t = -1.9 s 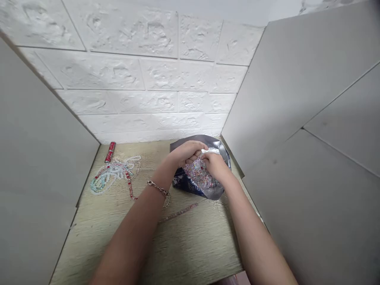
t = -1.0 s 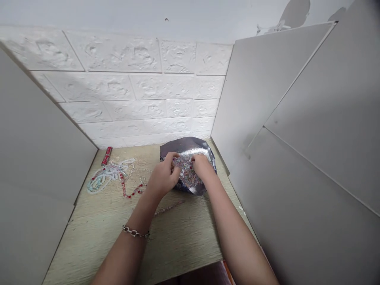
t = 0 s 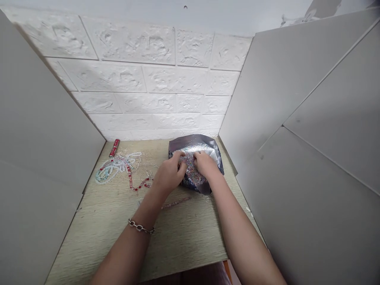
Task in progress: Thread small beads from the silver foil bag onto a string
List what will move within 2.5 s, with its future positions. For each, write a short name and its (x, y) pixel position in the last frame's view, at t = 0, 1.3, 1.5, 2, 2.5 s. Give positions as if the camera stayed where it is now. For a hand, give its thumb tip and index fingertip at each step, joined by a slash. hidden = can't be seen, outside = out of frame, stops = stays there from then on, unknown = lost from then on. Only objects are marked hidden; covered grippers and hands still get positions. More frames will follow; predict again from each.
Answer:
right hand: (197, 159)/(195, 161) (192, 147)/(192, 155) stops

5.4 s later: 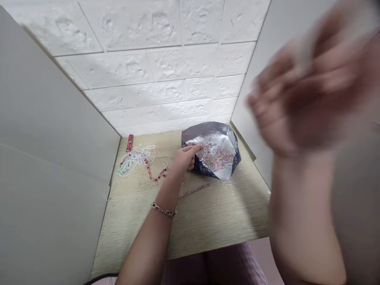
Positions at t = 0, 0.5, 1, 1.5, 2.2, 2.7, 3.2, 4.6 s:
thin clear beading string: (201, 146) (200, 147) (202, 144) (202, 138) (206, 140) stops
left hand: (201, 145)/(203, 150) (203, 146)/(202, 152) (204, 144)/(203, 149) (203, 139)/(205, 141) (204, 143)/(206, 142) stops
right hand: (251, 97)/(234, 99) (204, 148)/(198, 148) (207, 143)/(205, 145) (210, 136)/(210, 137) (208, 138)/(207, 138) stops

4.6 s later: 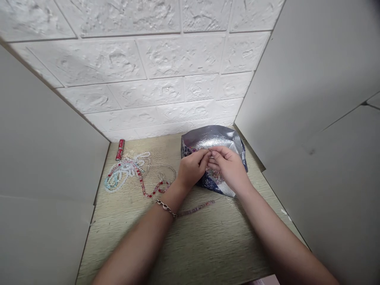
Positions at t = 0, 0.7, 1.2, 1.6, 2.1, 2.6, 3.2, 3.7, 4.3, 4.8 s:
thin clear beading string: (210, 152) (213, 152) (209, 152) (211, 152) (209, 152) (210, 152) (210, 155) (213, 156) (218, 156) (215, 157)
left hand: (209, 156)/(212, 154) (213, 157)/(215, 158) (211, 152)/(211, 159) (211, 152)/(212, 158) (211, 151)/(211, 159) (211, 152)/(209, 163) (211, 156)/(213, 161) (208, 160)/(209, 168) (208, 167)/(207, 176) (208, 168)/(209, 177)
right hand: (211, 152)/(209, 150) (217, 152)/(212, 155) (215, 152)/(208, 153) (216, 152)/(210, 154) (213, 155)/(209, 155) (214, 154)/(210, 158) (213, 156)/(220, 165) (220, 149)/(221, 157) (240, 136)/(237, 142) (226, 144)/(223, 148)

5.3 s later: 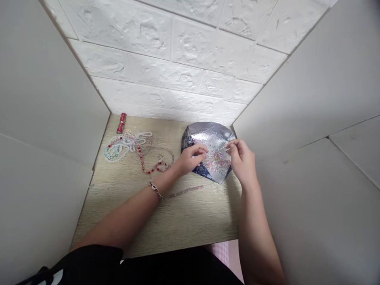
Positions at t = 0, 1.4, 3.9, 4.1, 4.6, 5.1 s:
left hand: (207, 156)/(209, 153) (215, 143)/(214, 148) (216, 145)/(212, 150) stops
right hand: (233, 146)/(228, 147) (227, 161)/(222, 164) (283, 137)/(271, 128) (226, 148)/(220, 149) (231, 157)/(227, 161) (229, 153)/(225, 155)

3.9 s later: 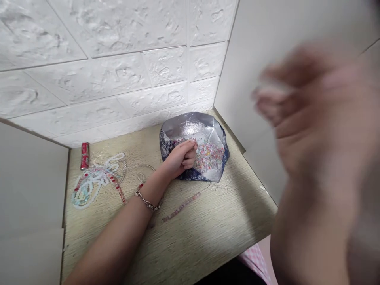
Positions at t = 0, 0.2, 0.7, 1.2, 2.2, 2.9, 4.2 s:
right hand: (270, 107)/(249, 98) (209, 142)/(204, 145) (222, 148)/(219, 154) (217, 144)/(214, 147) (217, 153)/(215, 159) (206, 146)/(204, 148) (203, 141)/(201, 139)

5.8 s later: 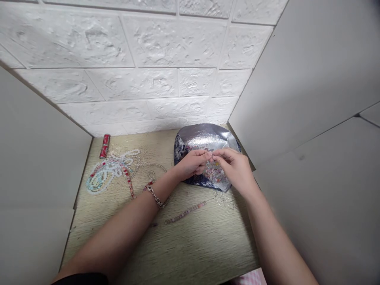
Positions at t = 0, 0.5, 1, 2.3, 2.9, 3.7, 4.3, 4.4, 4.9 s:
thin clear beading string: (212, 154) (212, 156) (212, 156) (211, 151) (211, 162) (210, 150) stops
left hand: (213, 154)/(210, 162) (215, 154)/(210, 164) (214, 155)/(211, 163) (207, 151)/(209, 153) (210, 169)/(203, 168) (210, 149)/(212, 154) (212, 150)/(214, 155) (213, 150)/(214, 155) (212, 150)/(217, 152)
right hand: (217, 157)/(211, 156) (216, 158)/(212, 158) (216, 158)/(213, 160) (220, 149)/(214, 147) (206, 146)/(206, 151) (217, 140)/(217, 141) (214, 146)/(212, 144) stops

